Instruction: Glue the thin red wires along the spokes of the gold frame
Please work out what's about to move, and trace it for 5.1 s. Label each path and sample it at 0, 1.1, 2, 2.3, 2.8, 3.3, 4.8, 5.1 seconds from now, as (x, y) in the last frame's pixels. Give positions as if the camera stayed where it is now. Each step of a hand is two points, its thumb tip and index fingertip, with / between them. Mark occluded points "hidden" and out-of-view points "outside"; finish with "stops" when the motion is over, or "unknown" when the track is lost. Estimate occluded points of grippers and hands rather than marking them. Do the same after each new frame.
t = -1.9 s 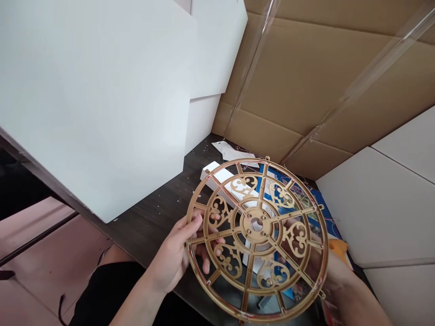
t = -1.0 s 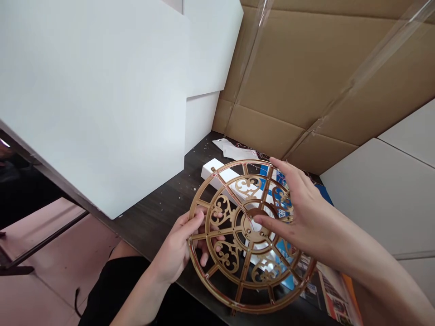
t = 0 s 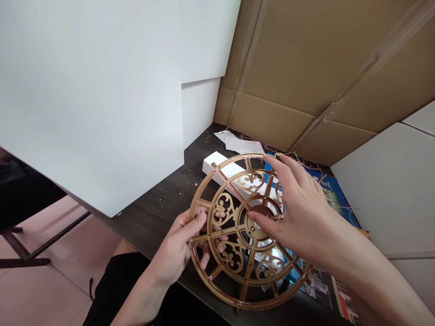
right hand: (252, 204)/(264, 158) (258, 196)/(266, 158) (264, 198)/(271, 155) (268, 199)/(274, 154) (264, 198)/(272, 153) (267, 201)/(274, 156) (271, 207)/(278, 154) (264, 209)/(272, 159)

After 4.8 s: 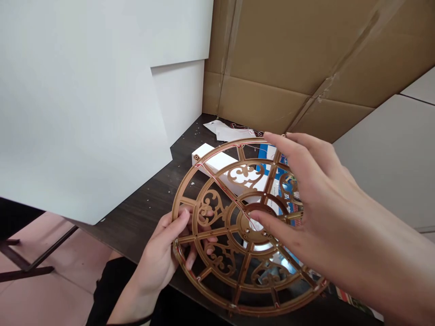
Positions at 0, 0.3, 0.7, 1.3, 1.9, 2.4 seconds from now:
left hand: (193, 207)/(207, 214) (192, 208)/(207, 214) (193, 208)/(206, 216) (194, 208)/(208, 217) (196, 211)/(208, 219) (201, 212)/(212, 215)
right hand: (261, 200)/(266, 140) (255, 202)/(259, 146) stops

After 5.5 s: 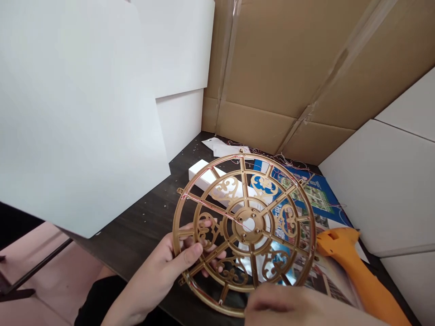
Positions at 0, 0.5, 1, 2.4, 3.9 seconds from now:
round gold ornamental frame with red wires: (247, 226) (237, 219) (225, 200) (230, 204) (216, 194)
left hand: (199, 243)/(204, 228) (195, 230)/(199, 218) (194, 221)/(198, 209) (195, 223)/(199, 209) (191, 217)/(193, 206)

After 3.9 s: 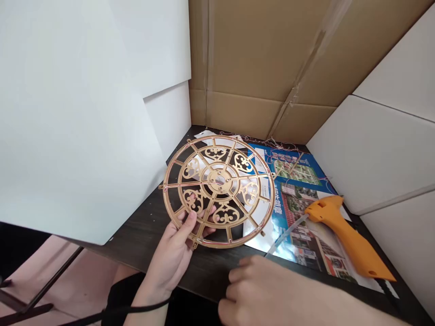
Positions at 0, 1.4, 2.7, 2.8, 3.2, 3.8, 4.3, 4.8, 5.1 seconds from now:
round gold ornamental frame with red wires: (219, 185) (239, 182) stops
left hand: (200, 208)/(199, 199) (190, 199)/(198, 191) unknown
right hand: outside/(238, 318) (280, 198)/(270, 203) (276, 199)/(270, 207) (276, 199)/(270, 207) (275, 199)/(272, 209) (272, 200)/(270, 205) (272, 201)/(273, 212) stops

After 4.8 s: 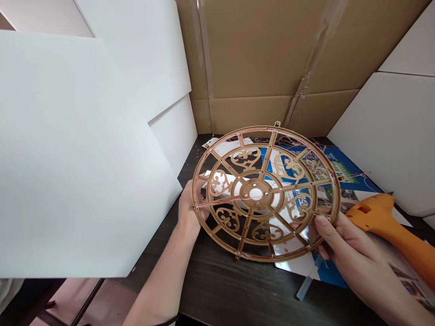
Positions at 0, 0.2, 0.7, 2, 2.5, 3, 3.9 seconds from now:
right hand: (311, 215)/(310, 232) (309, 213)/(309, 230) (308, 210)/(308, 224) (320, 208)/(310, 217) (317, 207)/(304, 213) (316, 206)/(302, 211) (313, 207)/(299, 210)

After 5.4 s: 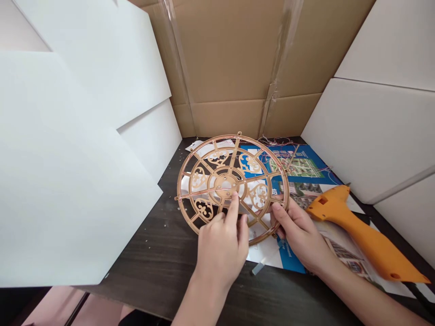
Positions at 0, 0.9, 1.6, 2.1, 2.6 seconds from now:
left hand: (241, 216)/(234, 191) (227, 195)/(229, 197) (220, 194)/(230, 193) (227, 194)/(227, 198) (190, 189)/(190, 186)

